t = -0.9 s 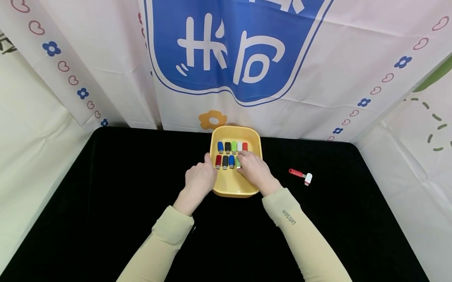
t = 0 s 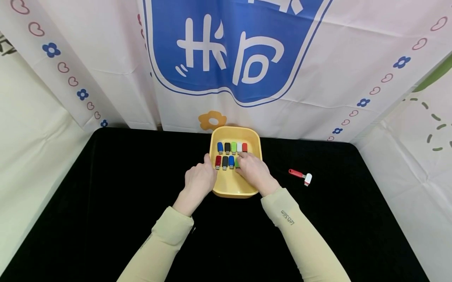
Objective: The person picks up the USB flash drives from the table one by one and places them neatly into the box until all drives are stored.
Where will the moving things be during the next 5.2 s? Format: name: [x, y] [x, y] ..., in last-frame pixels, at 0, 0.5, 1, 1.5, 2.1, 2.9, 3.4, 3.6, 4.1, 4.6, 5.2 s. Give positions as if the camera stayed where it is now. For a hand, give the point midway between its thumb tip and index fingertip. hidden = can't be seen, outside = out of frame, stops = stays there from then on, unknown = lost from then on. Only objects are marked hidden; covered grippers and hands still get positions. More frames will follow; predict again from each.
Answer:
red USB flash drive: [297, 173] [297, 173] [297, 173] [297, 173] [297, 173] [297, 173] [297, 173] [297, 173] [294, 172] [291, 173] [284, 162]
right hand: [231, 166] [230, 165] [229, 159] [232, 157] [244, 161] [281, 164] [289, 169] [289, 171] [285, 171] [283, 175] [274, 162]

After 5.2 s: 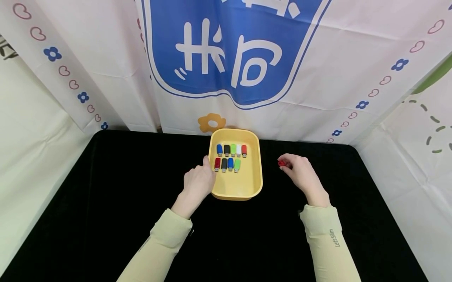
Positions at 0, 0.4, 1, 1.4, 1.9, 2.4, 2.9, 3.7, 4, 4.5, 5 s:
red USB flash drive: [283, 164] [276, 160] [270, 160] [262, 159] [254, 160] [247, 163] [244, 164] stops
right hand: [273, 164] [266, 159] [260, 155] [253, 156] [245, 159] [239, 162] [235, 164] stops

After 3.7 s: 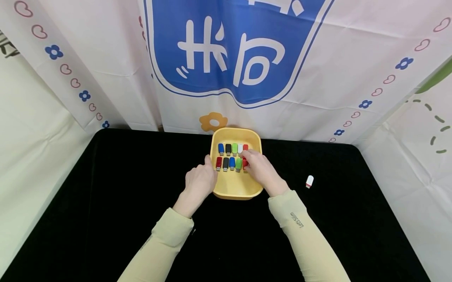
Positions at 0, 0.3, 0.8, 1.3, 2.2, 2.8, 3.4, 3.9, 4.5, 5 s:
right hand: [236, 162] [236, 163] [236, 162] [235, 162] [237, 168] [236, 168] [234, 168] [232, 167] [242, 163] [261, 161]

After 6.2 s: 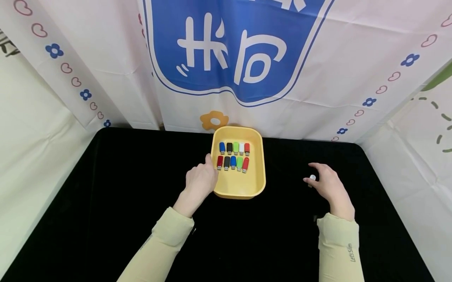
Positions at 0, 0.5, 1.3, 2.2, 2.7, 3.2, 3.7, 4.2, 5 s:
white USB flash drive: [311, 179] [311, 180] [312, 182] [302, 175] [294, 171] [285, 166] [275, 165] [266, 161] [257, 161]
right hand: [300, 171] [301, 179] [303, 181] [296, 171] [288, 169] [278, 164] [269, 163] [258, 159] [248, 161]

